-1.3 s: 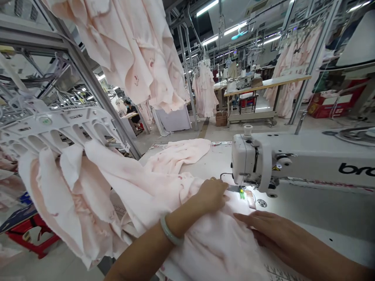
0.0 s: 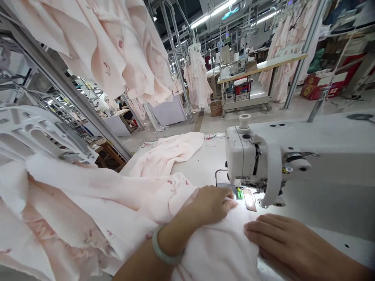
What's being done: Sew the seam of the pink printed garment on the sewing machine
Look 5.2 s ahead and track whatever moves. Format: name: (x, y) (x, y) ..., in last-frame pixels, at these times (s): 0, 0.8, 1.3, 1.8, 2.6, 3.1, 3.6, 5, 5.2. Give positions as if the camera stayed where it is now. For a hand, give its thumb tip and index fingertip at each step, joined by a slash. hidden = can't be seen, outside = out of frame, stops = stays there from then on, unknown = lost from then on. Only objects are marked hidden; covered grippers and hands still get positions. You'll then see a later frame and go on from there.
pink printed garment: (161, 203) (164, 202) (166, 204) (167, 201) (174, 211) (173, 211) (172, 205) (167, 200) (169, 197)
left hand: (236, 203)/(233, 201) (237, 204)/(233, 201) (233, 202)/(230, 201) (229, 193)/(230, 193) (240, 261)/(243, 246) (242, 254)/(253, 250) (245, 245)/(254, 239) (230, 206)/(234, 210) (232, 208)/(233, 214)
right hand: (259, 236)/(247, 242) (254, 233)/(237, 221) (254, 230)/(239, 219) (255, 222)/(241, 216) outside outside unknown

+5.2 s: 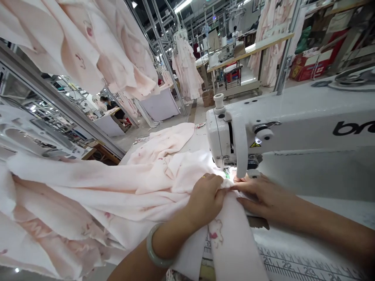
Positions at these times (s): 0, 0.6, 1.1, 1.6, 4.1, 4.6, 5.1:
pink printed garment: (161, 186) (162, 184) (164, 186) (161, 187) (163, 210) (164, 205) (161, 198)
left hand: (220, 187)/(221, 193) (228, 199)/(226, 206) (228, 209)/(233, 201) (227, 201)/(233, 192) outside outside outside
right hand: (236, 194)/(230, 197) (249, 220)/(246, 230) (249, 210)/(239, 212) (242, 198)/(226, 191) unknown

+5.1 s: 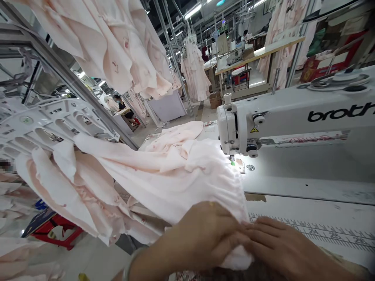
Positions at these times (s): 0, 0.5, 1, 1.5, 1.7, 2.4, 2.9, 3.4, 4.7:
pink printed garment: (179, 176) (180, 171) (179, 173) (181, 171) (181, 170) (180, 169) (180, 166) (179, 162) (182, 162)
left hand: (245, 237)/(244, 239) (242, 193)/(236, 198) (243, 191)/(237, 171) (237, 185)/(239, 174) (235, 182)/(238, 172) (232, 184)/(239, 181) (230, 173)/(232, 175) (229, 182)/(227, 184) (233, 185)/(238, 183)
right hand: (252, 241)/(238, 248) (247, 240)/(253, 253) unknown

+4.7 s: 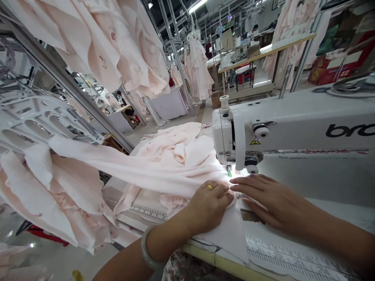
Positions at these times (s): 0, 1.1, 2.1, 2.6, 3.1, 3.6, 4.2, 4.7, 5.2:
pink printed garment: (173, 169) (172, 164) (171, 164) (172, 166) (172, 167) (172, 169) (175, 165) (173, 164) (175, 161)
left hand: (228, 200)/(234, 196) (227, 188)/(232, 186) (221, 187)/(225, 181) (226, 197)/(229, 201) (223, 199)/(224, 204) (227, 200)/(226, 205) (228, 193)/(226, 196) (228, 196)/(231, 196) (218, 189)/(228, 183)
right hand: (244, 197)/(230, 194) (240, 191)/(235, 196) (241, 198)/(237, 202) (238, 210)/(239, 213) (239, 216)/(241, 221) (238, 213)/(244, 221) (239, 204)/(241, 211) (243, 196)/(236, 199) (239, 196)/(232, 185)

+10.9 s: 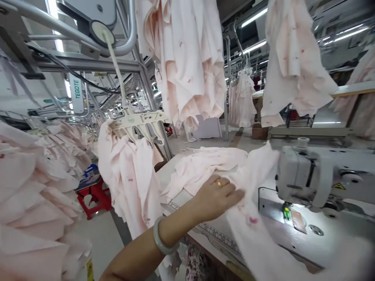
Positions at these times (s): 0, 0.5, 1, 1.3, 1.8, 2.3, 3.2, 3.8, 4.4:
pink printed fabric strip: (252, 207) (247, 223) (243, 223) (240, 222) (242, 218) (244, 207) (237, 205) (233, 204) (233, 203)
left hand: (227, 197)/(236, 195) (254, 194)/(262, 193) (266, 253)/(274, 234) (273, 237)/(275, 226) (276, 234)/(284, 231) (278, 222)/(287, 223) (275, 229)/(288, 232) (289, 240)/(284, 230) (294, 232)/(287, 227)

